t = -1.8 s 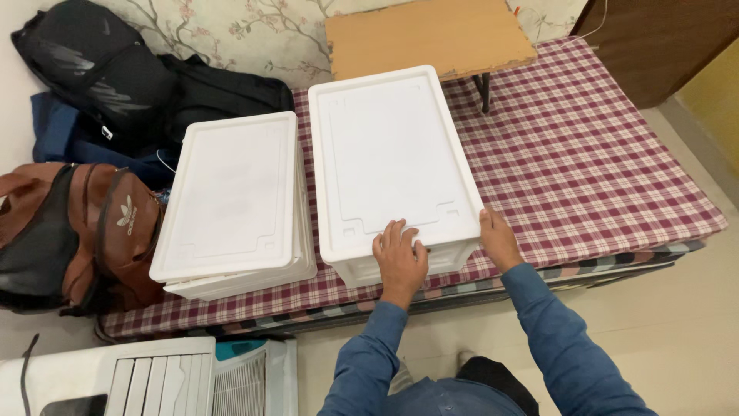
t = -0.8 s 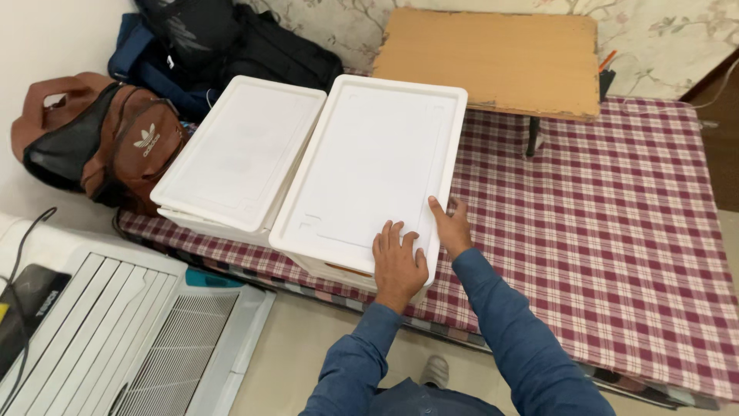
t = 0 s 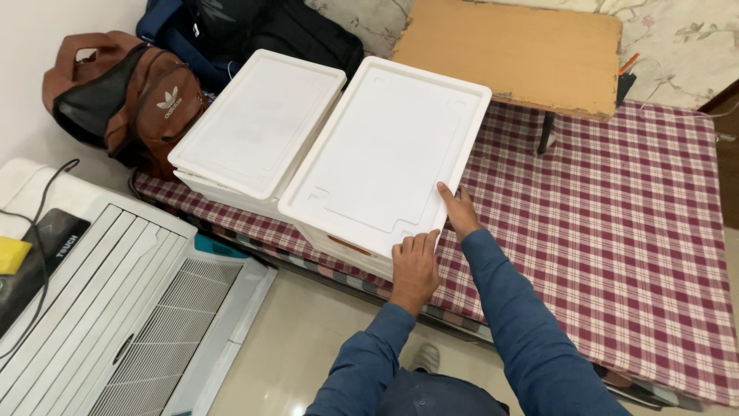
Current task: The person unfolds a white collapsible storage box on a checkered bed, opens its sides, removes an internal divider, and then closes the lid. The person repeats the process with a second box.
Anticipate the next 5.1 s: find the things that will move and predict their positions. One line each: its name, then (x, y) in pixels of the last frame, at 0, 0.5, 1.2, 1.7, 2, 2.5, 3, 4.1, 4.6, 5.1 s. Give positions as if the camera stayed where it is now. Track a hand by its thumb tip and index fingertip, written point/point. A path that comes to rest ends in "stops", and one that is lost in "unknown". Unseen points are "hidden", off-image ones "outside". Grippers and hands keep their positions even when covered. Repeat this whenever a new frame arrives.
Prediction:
white assembled storage box with lid: (390, 162) (390, 189) (432, 210) (440, 202) (442, 200) (445, 187) (428, 170) (426, 171) (423, 172) (441, 173)
left hand: (435, 257)/(436, 228) (409, 296)/(407, 255) (358, 298)/(374, 276) (375, 289)/(381, 258) (407, 275)/(411, 245) (392, 257)/(407, 233) (374, 236)/(379, 207) (393, 242)/(387, 208) (475, 254)/(475, 215) (514, 240)/(501, 228)
right hand: (441, 184)/(454, 185) (431, 220)/(450, 213) (420, 256)/(454, 269) (446, 260)/(471, 259) (481, 257)/(479, 233) (471, 249)/(470, 223) (448, 236)/(444, 210) (440, 239)/(445, 216) (522, 214)/(524, 217) (532, 225)/(540, 224)

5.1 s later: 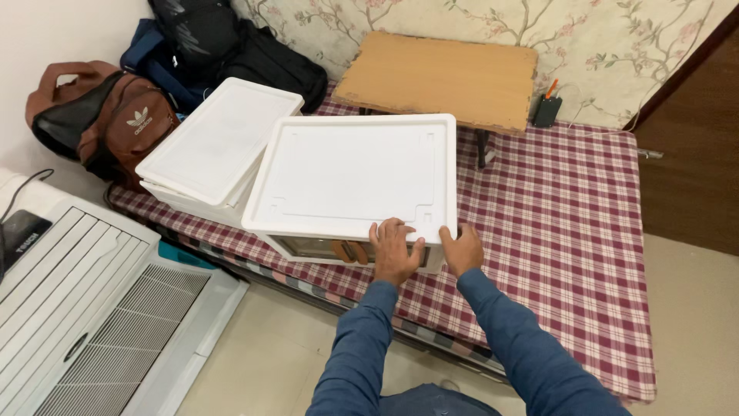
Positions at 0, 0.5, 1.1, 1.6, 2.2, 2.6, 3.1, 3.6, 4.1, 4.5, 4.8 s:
white assembled storage box with lid: (358, 183) (374, 197) (369, 194) (360, 197) (355, 199) (356, 204) (356, 206) (356, 213) (356, 207) (360, 208) (362, 208)
left hand: (421, 241)/(412, 231) (400, 244)/(391, 246) (390, 243)/(387, 221) (407, 215)/(405, 194) (420, 176)/(425, 155) (440, 152)/(435, 152) (437, 150)/(431, 156) (438, 151)/(432, 155) (439, 153)/(432, 156) (441, 158)/(435, 156) (437, 164)/(436, 148)
right hand: (442, 229)/(454, 230) (429, 254)/(444, 259) (437, 219)/(458, 202) (447, 192)/(463, 181) (460, 162)/(463, 166) (463, 160)/(463, 166) (461, 156)/(461, 167) (458, 162)/(462, 173) (456, 156)/(459, 168) (454, 149)/(459, 164) (454, 146)/(461, 160)

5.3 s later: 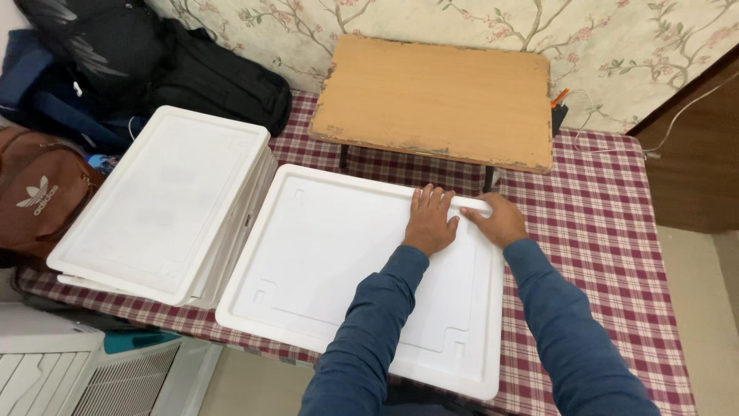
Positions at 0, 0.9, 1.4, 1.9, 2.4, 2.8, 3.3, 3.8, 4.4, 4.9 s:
white assembled storage box with lid: (369, 275) (368, 262) (379, 252) (402, 241) (445, 240) (459, 234) (483, 241) (473, 240) (512, 251) (602, 277)
left hand: (456, 219)/(450, 192) (437, 290)/(420, 268) (389, 358)/(344, 363) (417, 372)/(382, 363) (436, 402)/(406, 382) (441, 415)/(414, 396) (446, 414)/(423, 400) (442, 409)/(415, 391) (466, 406)/(450, 386) (563, 384)/(541, 361)
right hand: (463, 210)/(478, 202) (481, 227)/(494, 222) (482, 223)/(494, 216) (520, 249)/(534, 241) (573, 303)/(590, 296) (595, 344)/(606, 337) (615, 374)/(624, 363) (612, 375)/(608, 346) (649, 391)/(636, 358) outside/(719, 385)

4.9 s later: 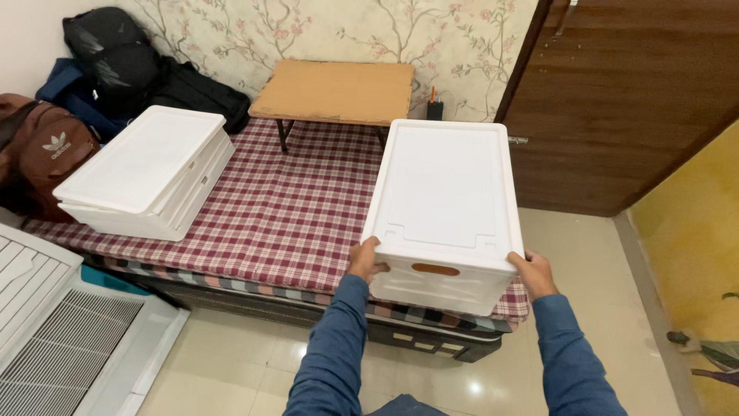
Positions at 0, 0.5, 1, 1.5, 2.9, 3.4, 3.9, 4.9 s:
white assembled storage box with lid: (443, 202) (464, 193) (464, 184) (477, 172) (464, 164) (439, 186) stops
left hand: (378, 239)/(378, 241) (410, 226)/(402, 229) (414, 207)/(405, 214) (422, 188)/(416, 191) (412, 176)/(405, 182) (378, 223)/(369, 224) (307, 248)/(308, 247) (189, 272)/(190, 268)
right hand: (510, 257)/(508, 253) (535, 232)/(537, 234) (530, 207)/(535, 214) (535, 187)/(541, 193) (525, 177)/(538, 170) (430, 187)/(433, 169) (354, 233)/(354, 222) (248, 226)/(247, 231)

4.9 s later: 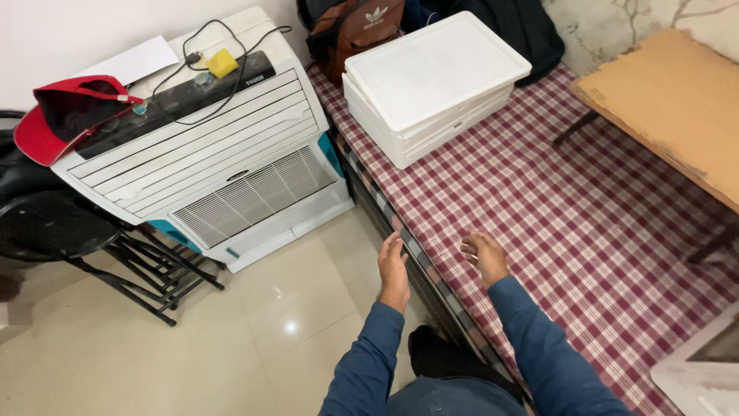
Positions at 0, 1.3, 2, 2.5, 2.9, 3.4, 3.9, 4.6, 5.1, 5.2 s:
white rectangular plastic lid: (436, 69) (429, 54) (434, 62) (513, 56) (623, 119) (692, 147) (719, 153) (711, 134) (717, 128) (716, 127)
left hand: (397, 240)/(399, 232) (389, 112)/(387, 105) (387, 112)/(373, 103) (430, 112)/(418, 99) (482, 126)/(483, 122) (511, 123)/(511, 119) (511, 133)/(511, 131) (504, 126)/(503, 130) (496, 120)/(494, 125) (495, 121)/(494, 125)
right hand: (475, 233)/(468, 233) (441, 110)/(446, 123) (446, 112)/(458, 117) (495, 122)/(510, 120) (579, 166)/(586, 169) (639, 178)/(641, 186) (658, 174)/(649, 176) (646, 153)/(629, 163) (655, 146)/(633, 161) (652, 144)/(632, 159)

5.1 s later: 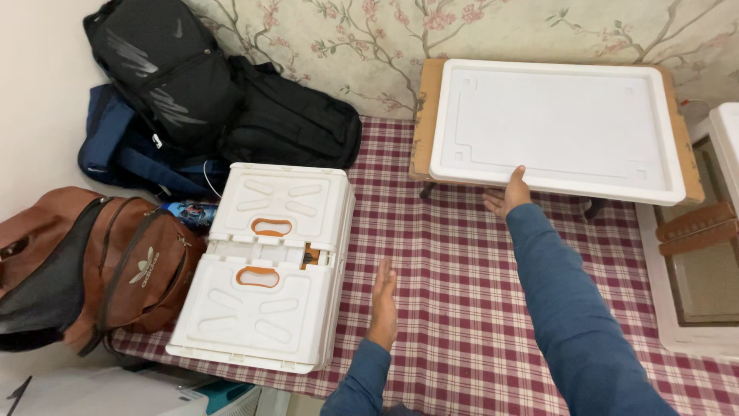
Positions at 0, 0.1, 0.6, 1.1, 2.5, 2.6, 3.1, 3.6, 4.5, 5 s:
white rectangular plastic lid: (554, 128) (554, 128) (524, 105) stops
folded white box with orange handles: (266, 255) (266, 255) (266, 255) (266, 255) (279, 254) (280, 255) (281, 252) (284, 257) (326, 288) (366, 313)
left hand: (391, 270)/(384, 258) (390, 269)/(383, 257) (385, 257)/(378, 241) (321, 275)/(313, 260) (297, 283)/(283, 266) (297, 283)/(284, 266) (289, 291)/(280, 273) (286, 296)/(280, 282) (349, 342)/(342, 316) outside/(400, 374)
right hand: (523, 169)/(508, 180) (519, 170)/(505, 180) (501, 187)/(486, 202) (363, 247)/(375, 246) (350, 265)/(360, 265) (348, 263)/(358, 270) (342, 261)/(349, 262) (349, 271)/(352, 270) (387, 325)/(386, 320) (420, 353)/(418, 342)

